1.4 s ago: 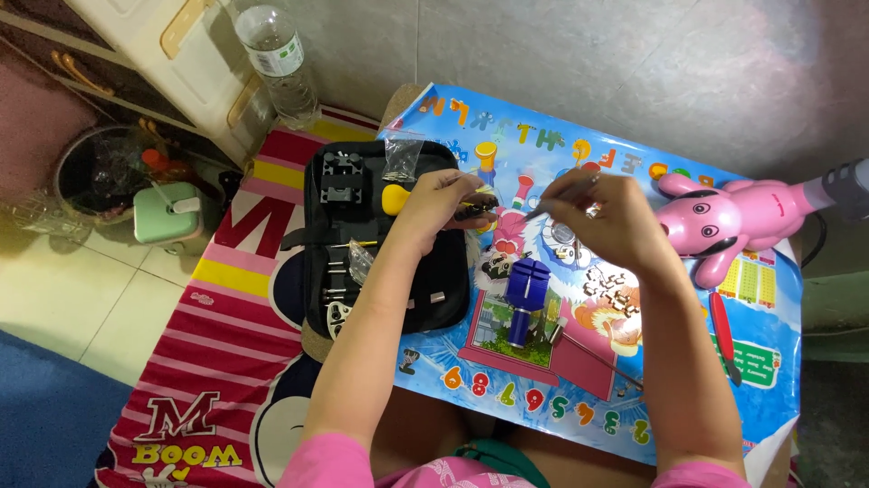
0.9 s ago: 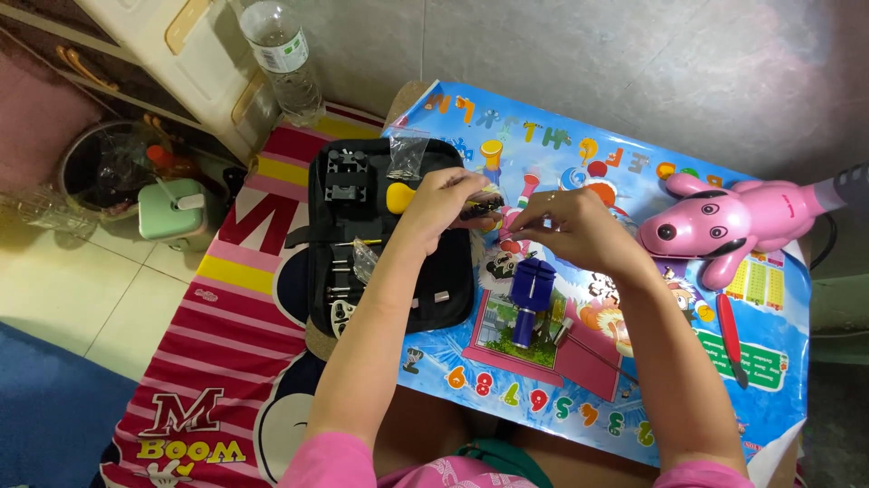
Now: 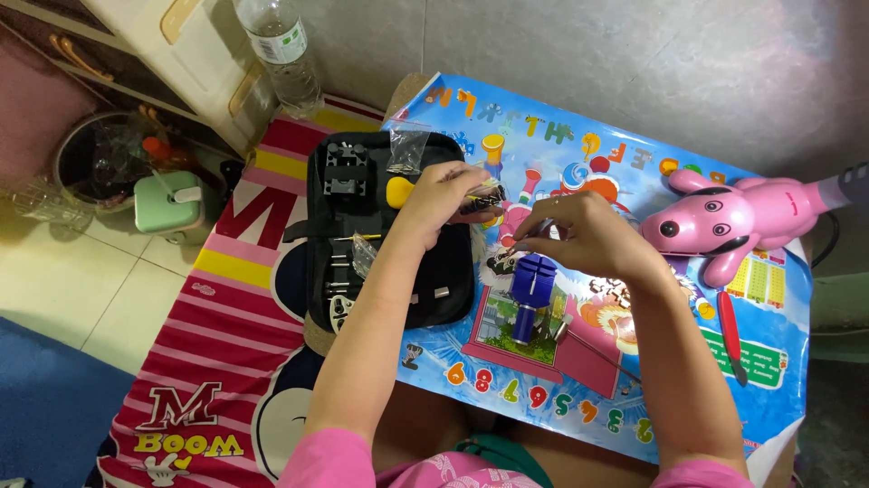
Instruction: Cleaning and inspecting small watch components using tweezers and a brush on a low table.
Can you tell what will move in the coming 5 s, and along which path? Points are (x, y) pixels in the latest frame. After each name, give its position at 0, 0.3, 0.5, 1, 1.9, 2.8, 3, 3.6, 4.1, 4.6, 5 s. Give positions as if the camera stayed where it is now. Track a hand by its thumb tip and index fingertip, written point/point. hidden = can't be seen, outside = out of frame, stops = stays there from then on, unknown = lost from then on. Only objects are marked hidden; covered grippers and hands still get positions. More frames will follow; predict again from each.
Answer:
small clear plastic bag of dark watch parts: (483, 198) (483, 199) (485, 200) (484, 203) (493, 216) (487, 208) (488, 211) (479, 198) (478, 197) (489, 206) (491, 209)
metal tweezers: (527, 237) (525, 238) (539, 229) (546, 233) (548, 211) (548, 232) (568, 211) (570, 337) (573, 271) (556, 234) (569, 225)
blue watch link remover tool: (531, 290) (531, 290) (531, 290) (531, 290) (531, 290) (531, 290) (531, 290) (551, 298) (557, 302) (564, 301) (564, 301)
left hand: (483, 173)/(485, 177) (480, 173)/(483, 175) (487, 172)/(489, 176) (493, 175)/(493, 183) (507, 189)/(506, 198) (500, 180)/(503, 188) (502, 182)/(501, 190) (479, 167)/(487, 174) (480, 167)/(482, 178) (489, 175)/(489, 183) (504, 182)/(502, 188)
right hand: (525, 245)/(517, 239) (523, 244)/(515, 241) (537, 235)/(526, 231) (539, 240)/(531, 235) (550, 215)/(542, 210) (551, 230)/(545, 225) (555, 220)/(548, 212) (572, 343)/(555, 340) (569, 278)/(561, 269) (558, 232)/(554, 226) (570, 227)/(566, 222)

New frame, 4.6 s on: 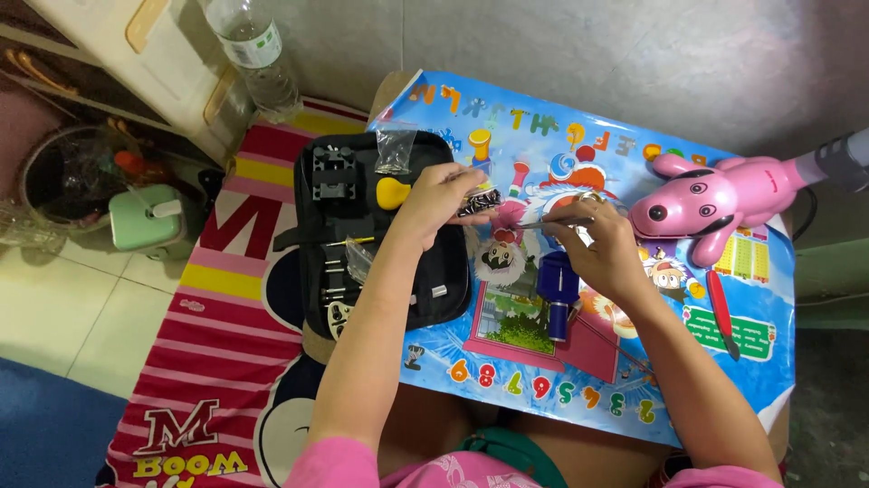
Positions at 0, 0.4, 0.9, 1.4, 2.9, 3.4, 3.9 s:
small clear plastic bag of dark watch parts: (479, 201) (483, 203) (476, 202) (479, 200) (498, 204) (480, 191) (481, 194)
metal tweezers: (549, 224) (562, 215) (529, 236) (560, 247) (544, 243) (531, 225) (560, 213)
left hand: (478, 169)/(478, 177) (494, 175)/(492, 182) (479, 173)/(482, 181) (486, 171)/(487, 181) (504, 177)/(512, 190) (489, 164)/(495, 173) (485, 167)/(484, 174)
right hand: (550, 222)/(546, 216) (562, 217)/(559, 212) (533, 238)/(529, 228) (558, 253)/(553, 249) (552, 246)/(545, 236) (515, 233)/(507, 221) (550, 217)/(544, 208)

